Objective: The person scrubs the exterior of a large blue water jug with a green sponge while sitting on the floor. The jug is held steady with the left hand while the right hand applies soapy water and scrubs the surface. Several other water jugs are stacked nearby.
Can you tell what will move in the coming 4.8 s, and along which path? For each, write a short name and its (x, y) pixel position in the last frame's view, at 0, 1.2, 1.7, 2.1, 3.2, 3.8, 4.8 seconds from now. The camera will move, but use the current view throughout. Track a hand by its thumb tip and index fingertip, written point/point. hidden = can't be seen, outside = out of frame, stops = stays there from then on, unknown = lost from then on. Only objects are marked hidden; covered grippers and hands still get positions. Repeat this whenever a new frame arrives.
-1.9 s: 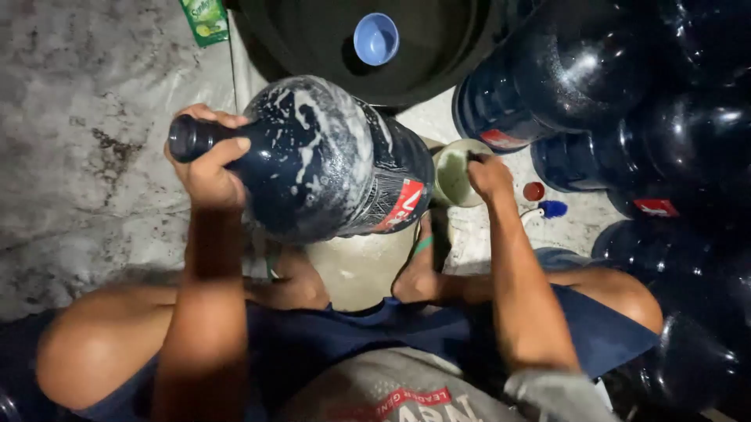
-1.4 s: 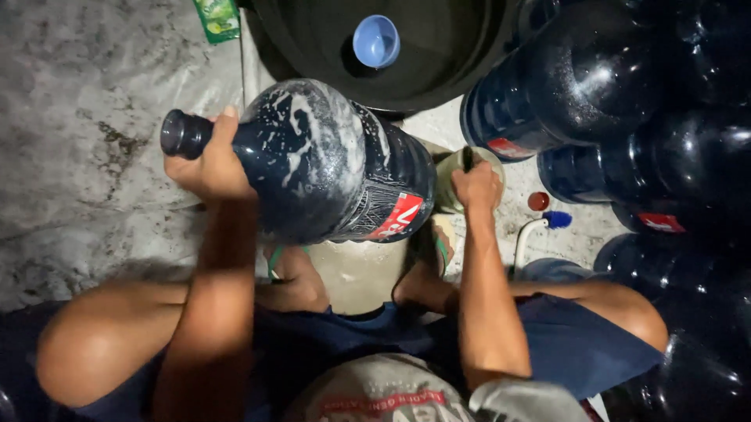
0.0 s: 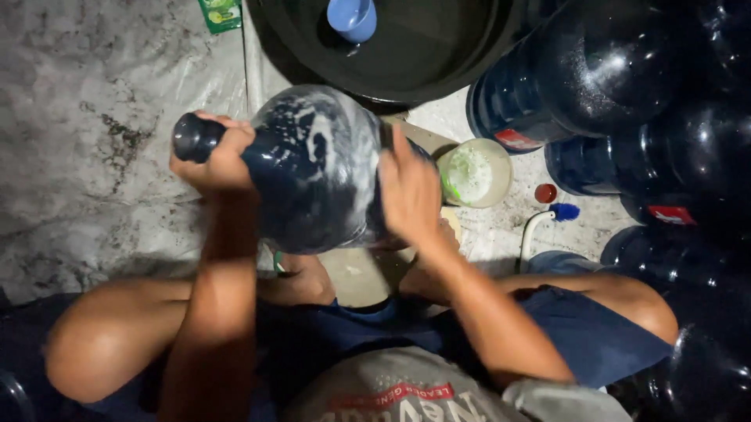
large dark blue water jug: (323, 170) (315, 166) (315, 169) (311, 168) (309, 169) (308, 170) (315, 163)
dark green scrubbing sponge: (387, 138) (403, 152) (396, 191) (391, 173) (380, 173) (384, 175) (360, 189)
left hand: (257, 116)/(216, 105) (255, 113)/(198, 106) (233, 122)/(197, 115) (242, 114)/(211, 95) (238, 105)/(208, 90) (238, 105)/(210, 92) (239, 101)/(202, 87)
right hand: (380, 157)/(391, 127) (396, 170)/(405, 145) (393, 214)/(405, 171) (388, 204)/(389, 164) (385, 196)/(382, 154) (385, 199)/(380, 159) (355, 212)/(360, 170)

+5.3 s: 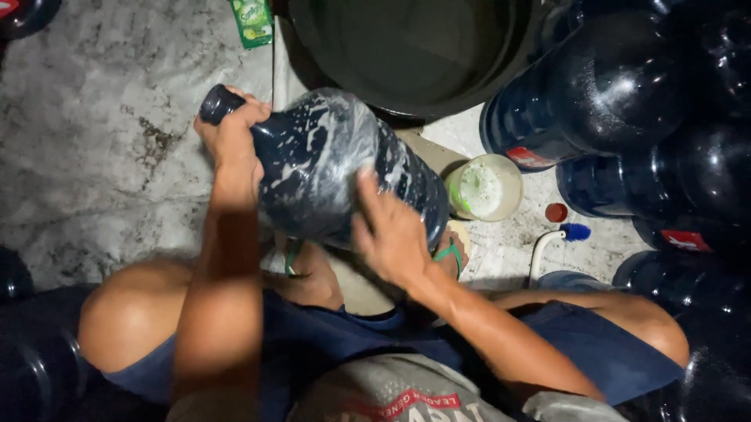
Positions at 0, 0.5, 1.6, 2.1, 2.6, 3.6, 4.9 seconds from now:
large dark blue water jug: (336, 171) (332, 175) (339, 172) (337, 185) (332, 185) (356, 195) (334, 184)
dark green scrubbing sponge: (358, 191) (386, 175) (372, 223) (378, 225) (386, 200) (404, 221) (361, 239)
left hand: (273, 114)/(246, 98) (276, 119)/(252, 99) (277, 108)/(259, 98) (297, 113)/(265, 101) (278, 106)/(245, 93) (293, 110)/(260, 105) (270, 105)/(246, 94)
right hand: (357, 220)/(360, 174) (382, 198)/(387, 157) (373, 244)/(362, 210) (387, 244)/(374, 209) (385, 227)/(383, 189) (414, 242)/(401, 205) (377, 255)/(357, 226)

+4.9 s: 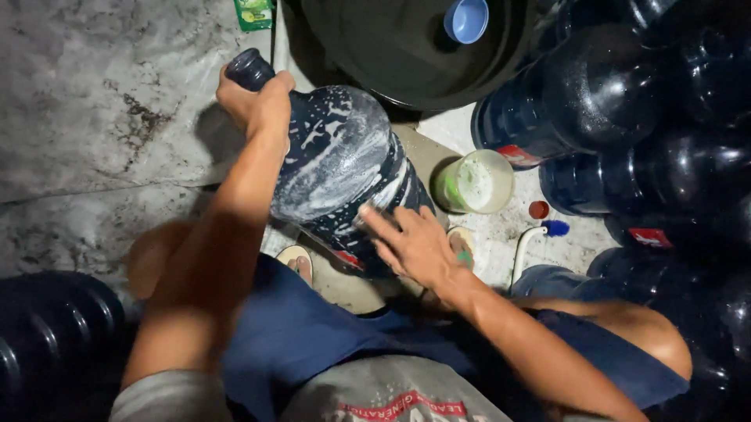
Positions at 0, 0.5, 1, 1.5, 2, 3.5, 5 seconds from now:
large dark blue water jug: (343, 166) (346, 163) (347, 167) (352, 176) (345, 173) (363, 162) (362, 164)
dark green scrubbing sponge: (367, 223) (403, 172) (379, 205) (416, 167) (402, 200) (408, 198) (400, 212)
left hand: (285, 81)/(260, 69) (299, 72)/(269, 56) (305, 71)/(278, 59) (317, 81)/(294, 64) (310, 84)/(282, 67) (321, 72)/(262, 62) (309, 88)/(260, 78)
right hand: (381, 239)/(365, 208) (405, 192)/(407, 157) (380, 225)/(379, 192) (415, 175)/(425, 152) (394, 217)/(409, 181) (397, 213)/(415, 177) (386, 231)/(409, 190)

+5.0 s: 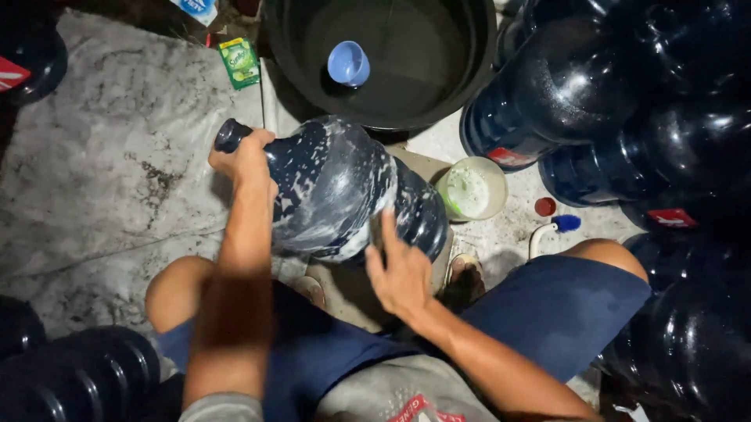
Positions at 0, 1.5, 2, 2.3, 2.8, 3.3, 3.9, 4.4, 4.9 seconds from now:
large dark blue water jug: (343, 192) (338, 209) (336, 207) (335, 210) (334, 216) stops
dark green scrubbing sponge: (377, 232) (395, 218) (387, 207) (377, 232) (395, 198) (374, 234) (397, 206) (375, 251) (400, 200)
left hand: (280, 134)/(238, 134) (295, 144)/(275, 132) (284, 139)/(252, 132) (284, 150)/(256, 143) (291, 148)/(265, 141) (293, 156)/(272, 145) (286, 157)/(263, 145) (286, 159)/(266, 147) (283, 153)/(267, 142)
right hand: (366, 252)/(382, 211) (381, 239)/(398, 199) (377, 226)/(390, 188) (361, 254)/(379, 212) (382, 208)/(397, 182) (356, 254)/(374, 217) (383, 226)/(398, 192) (370, 274)/(384, 231) (388, 215)/(400, 191)

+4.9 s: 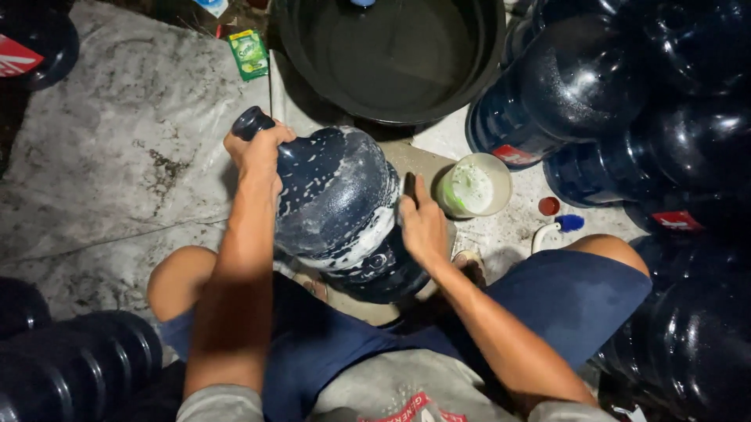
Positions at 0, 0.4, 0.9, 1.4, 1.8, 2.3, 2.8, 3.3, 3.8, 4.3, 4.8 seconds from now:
large dark blue water jug: (340, 204) (341, 180) (339, 182) (336, 187) (333, 186) (334, 186) (337, 187) (337, 184) (336, 189) (337, 199) (329, 196)
dark green scrubbing sponge: (410, 188) (403, 196) (384, 226) (406, 191) (385, 209) (383, 217) (397, 180) (350, 222) (392, 184) (400, 168) (382, 196)
left hand: (295, 137)/(280, 126) (304, 146)/(278, 110) (293, 119)/(270, 106) (291, 128)/(267, 112) (288, 126)/(265, 113) (292, 128)/(268, 114) (296, 127)/(276, 112) (294, 111)/(260, 106) (282, 122)/(246, 118) (292, 131)/(270, 115) (281, 130)/(262, 119)
right hand: (397, 202)/(409, 179) (386, 216)/(408, 176) (373, 249)/(388, 207) (394, 207)/(412, 175) (364, 224)/(387, 189) (366, 233)/(386, 194) (386, 193)/(408, 165) (342, 246)/(356, 196) (383, 195)/(403, 166) (399, 180)/(403, 159) (372, 215)/(384, 180)

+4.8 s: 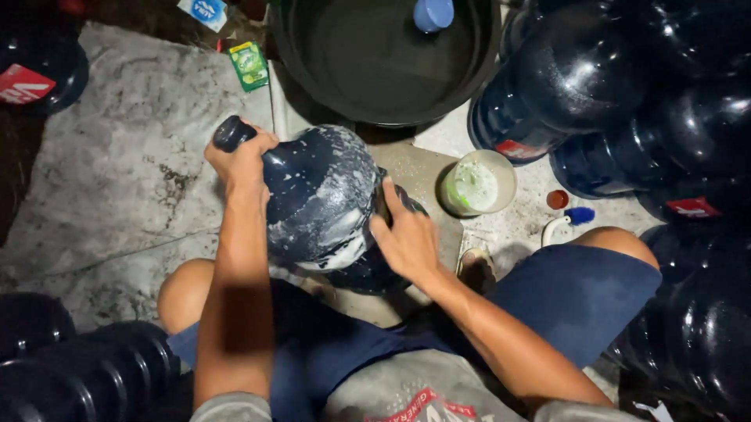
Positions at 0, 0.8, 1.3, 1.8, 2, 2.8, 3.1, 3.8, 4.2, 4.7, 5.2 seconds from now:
large dark blue water jug: (329, 202) (325, 195) (327, 200) (327, 198) (327, 200) (331, 204) (330, 194) (331, 192) (333, 196) (339, 183) (328, 176)
dark green scrubbing sponge: (380, 199) (359, 230) (381, 210) (393, 173) (383, 196) (402, 185) (390, 226) (391, 215) (457, 180) (476, 184) (471, 154)
left hand: (278, 140)/(260, 130) (272, 140)/(244, 132) (278, 146)/(252, 135) (274, 143)/(253, 136) (274, 139)/(258, 129) (279, 140)/(267, 131) (271, 138)/(230, 131) (267, 143)/(232, 147) (268, 144)/(232, 146) (291, 145)/(259, 115) (259, 126)/(224, 140)
right hand: (370, 219)/(382, 183) (346, 254)/(368, 208) (365, 233)/(381, 191) (394, 183)/(400, 158) (375, 218)/(385, 184) (402, 192)/(407, 175) (382, 243)/(402, 207) (372, 232)/(403, 193) (442, 190)/(462, 171) (473, 186)/(474, 182) (466, 170)/(477, 146)

